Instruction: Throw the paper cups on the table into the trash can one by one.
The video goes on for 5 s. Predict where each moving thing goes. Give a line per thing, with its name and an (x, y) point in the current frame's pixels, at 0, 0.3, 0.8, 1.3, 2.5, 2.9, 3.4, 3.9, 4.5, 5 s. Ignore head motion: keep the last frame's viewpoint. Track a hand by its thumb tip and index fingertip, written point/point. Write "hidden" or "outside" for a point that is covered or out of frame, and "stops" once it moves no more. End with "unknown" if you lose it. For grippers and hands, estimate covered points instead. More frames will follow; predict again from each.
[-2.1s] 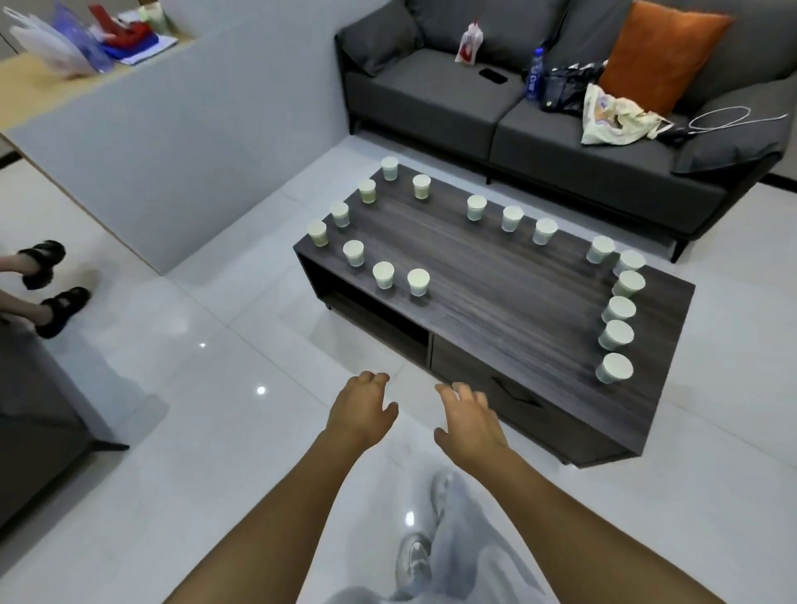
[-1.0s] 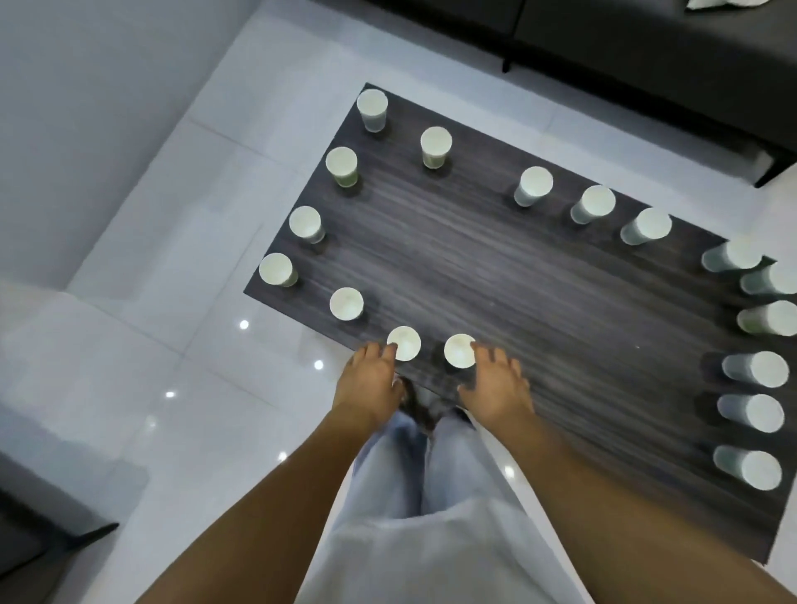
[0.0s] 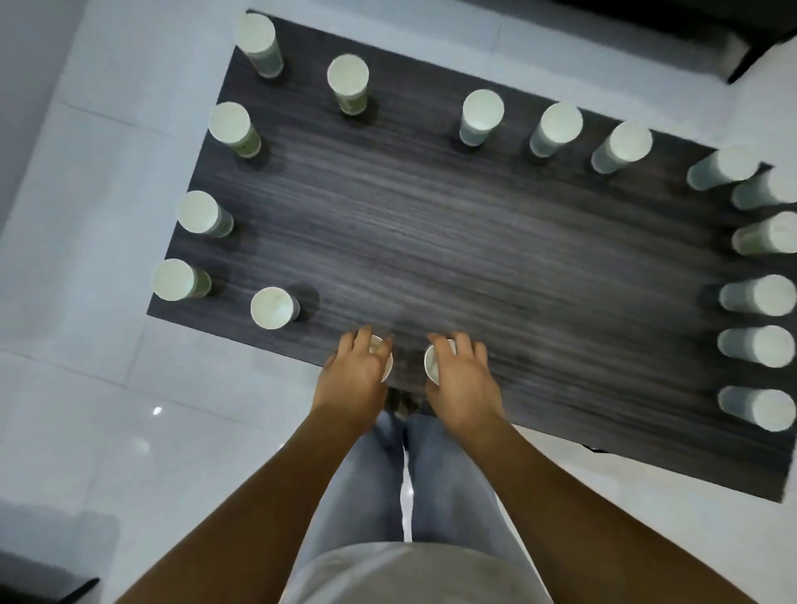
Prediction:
white and blue paper cup: (380, 359) (432, 385) (593, 588) outside outside outside outside outside outside outside
white and blue paper cup: (436, 361) (500, 393) outside outside outside outside outside outside outside outside
left hand: (381, 376)/(389, 328) (425, 403)/(450, 355) outside/(614, 567) outside outside outside outside outside outside outside
right hand: (433, 378)/(431, 330) (490, 411)/(508, 353) outside outside outside outside outside outside outside outside

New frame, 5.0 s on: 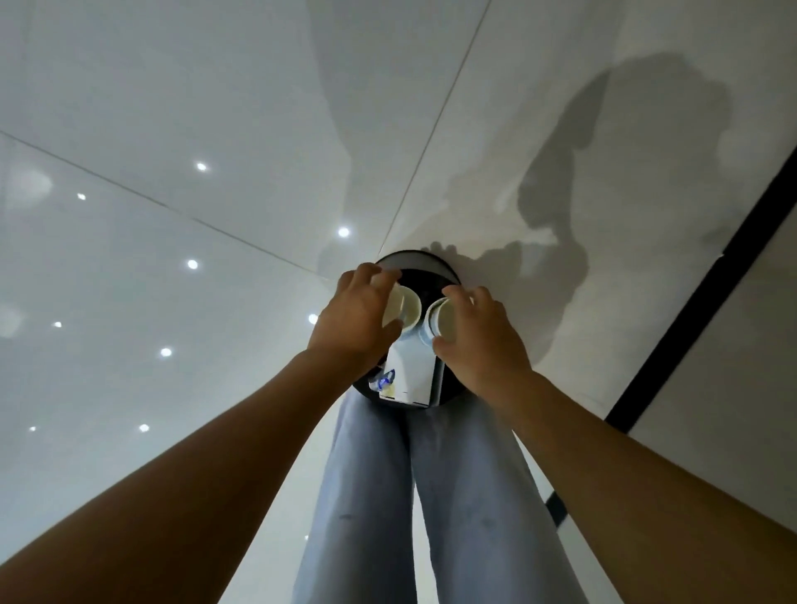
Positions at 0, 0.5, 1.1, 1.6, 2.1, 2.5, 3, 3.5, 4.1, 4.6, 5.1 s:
left hand: (402, 319)/(397, 266) (415, 303)/(405, 256) (411, 338)/(407, 275) (289, 443)/(267, 337) unknown
right hand: (436, 336)/(445, 287) (420, 345)/(429, 296) (426, 345)/(432, 277) (364, 435)/(365, 315) unknown

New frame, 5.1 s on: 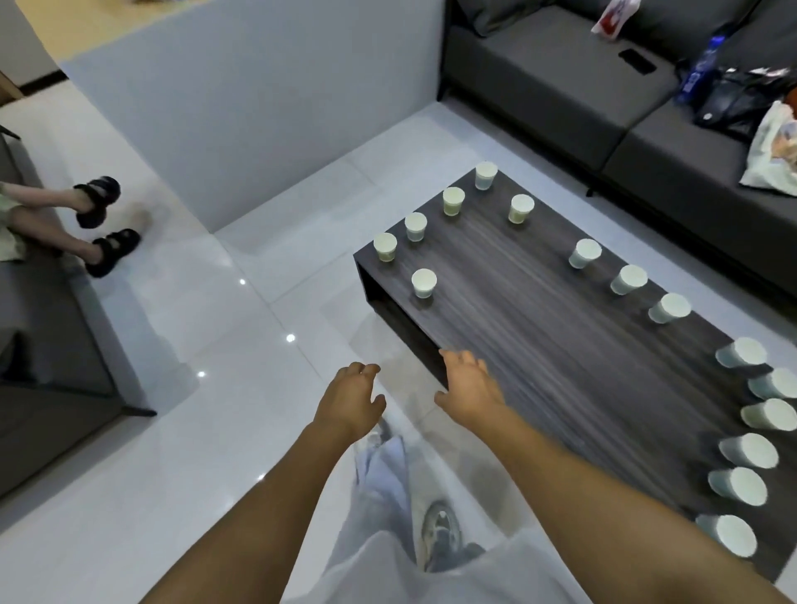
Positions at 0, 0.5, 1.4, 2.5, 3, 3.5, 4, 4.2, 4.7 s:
white and green paper cup: (385, 247) (385, 247) (385, 247) (420, 223) (478, 337) outside outside outside hidden
white and blue paper cup: (425, 283) (425, 283) (425, 283) (420, 253) (459, 381) outside outside outside hidden
left hand: (380, 388)/(375, 359) (357, 260)/(356, 243) (402, 248)/(403, 227) (413, 227)/(438, 223) (464, 334)/(494, 355) outside outside outside unknown
right hand: (436, 387)/(445, 348) (404, 283)/(417, 257) (409, 285)/(424, 264) (409, 255)/(434, 247) (443, 367)/(492, 391) outside outside outside unknown

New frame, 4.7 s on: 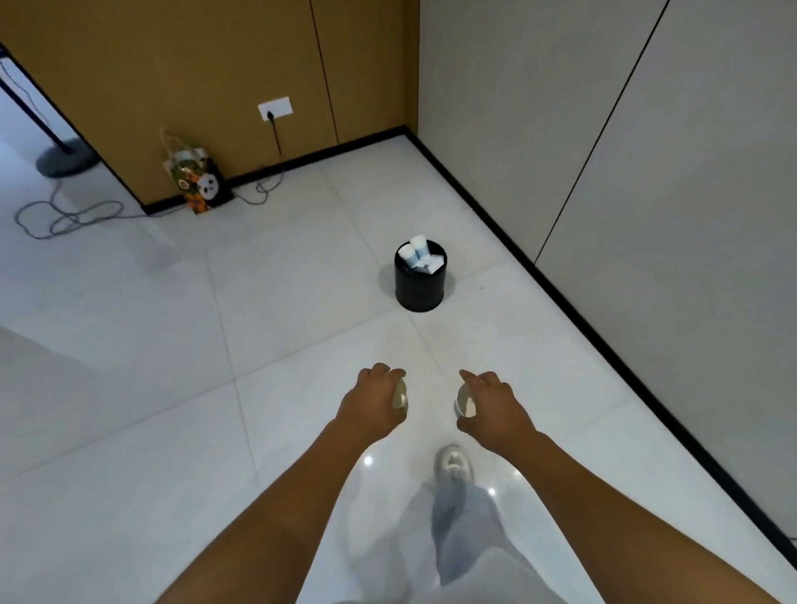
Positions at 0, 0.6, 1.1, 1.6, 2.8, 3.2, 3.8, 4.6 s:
white and green paper cup: (398, 395) (414, 217) (393, 162) (397, 158) (410, 246) (403, 235) hidden hidden
white and blue paper cup: (466, 400) (454, 213) (432, 154) (421, 150) (418, 241) (414, 232) hidden hidden
left hand: (403, 405)/(402, 366) (417, 221)/(414, 205) (399, 163)/(390, 154) (402, 157)/(388, 155) (415, 246)/(402, 243) (411, 239)/(394, 235) (401, 192)/(382, 196) (502, 291)/(493, 318)
right hand: (459, 418)/(463, 369) (451, 223)/(451, 200) (431, 162)/(429, 149) (423, 152)/(414, 148) (420, 243)/(409, 238) (419, 233)/(405, 229) (400, 185)/(380, 187) (487, 281)/(468, 306)

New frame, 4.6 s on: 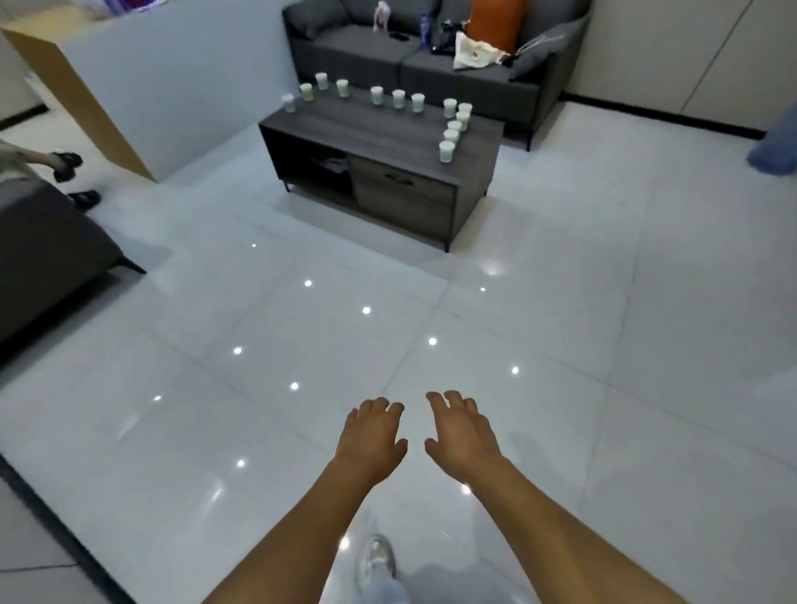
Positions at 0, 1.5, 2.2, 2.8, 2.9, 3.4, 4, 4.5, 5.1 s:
left hand: (407, 435)/(401, 400) (243, 142)/(241, 138) (222, 80)/(222, 80) (194, 56)/(197, 57) (197, 54)/(200, 54) (224, 44)/(229, 45) (256, 39)/(266, 42) (282, 48)/(292, 52) (301, 87)/(313, 91)
right hand: (428, 435)/(429, 389) (263, 144)/(265, 135) (244, 85)/(246, 80) (213, 67)/(221, 65) (215, 65)/(223, 63) (234, 53)/(244, 53) (252, 52)/(266, 56) (268, 62)/(278, 69) (292, 95)/(300, 102)

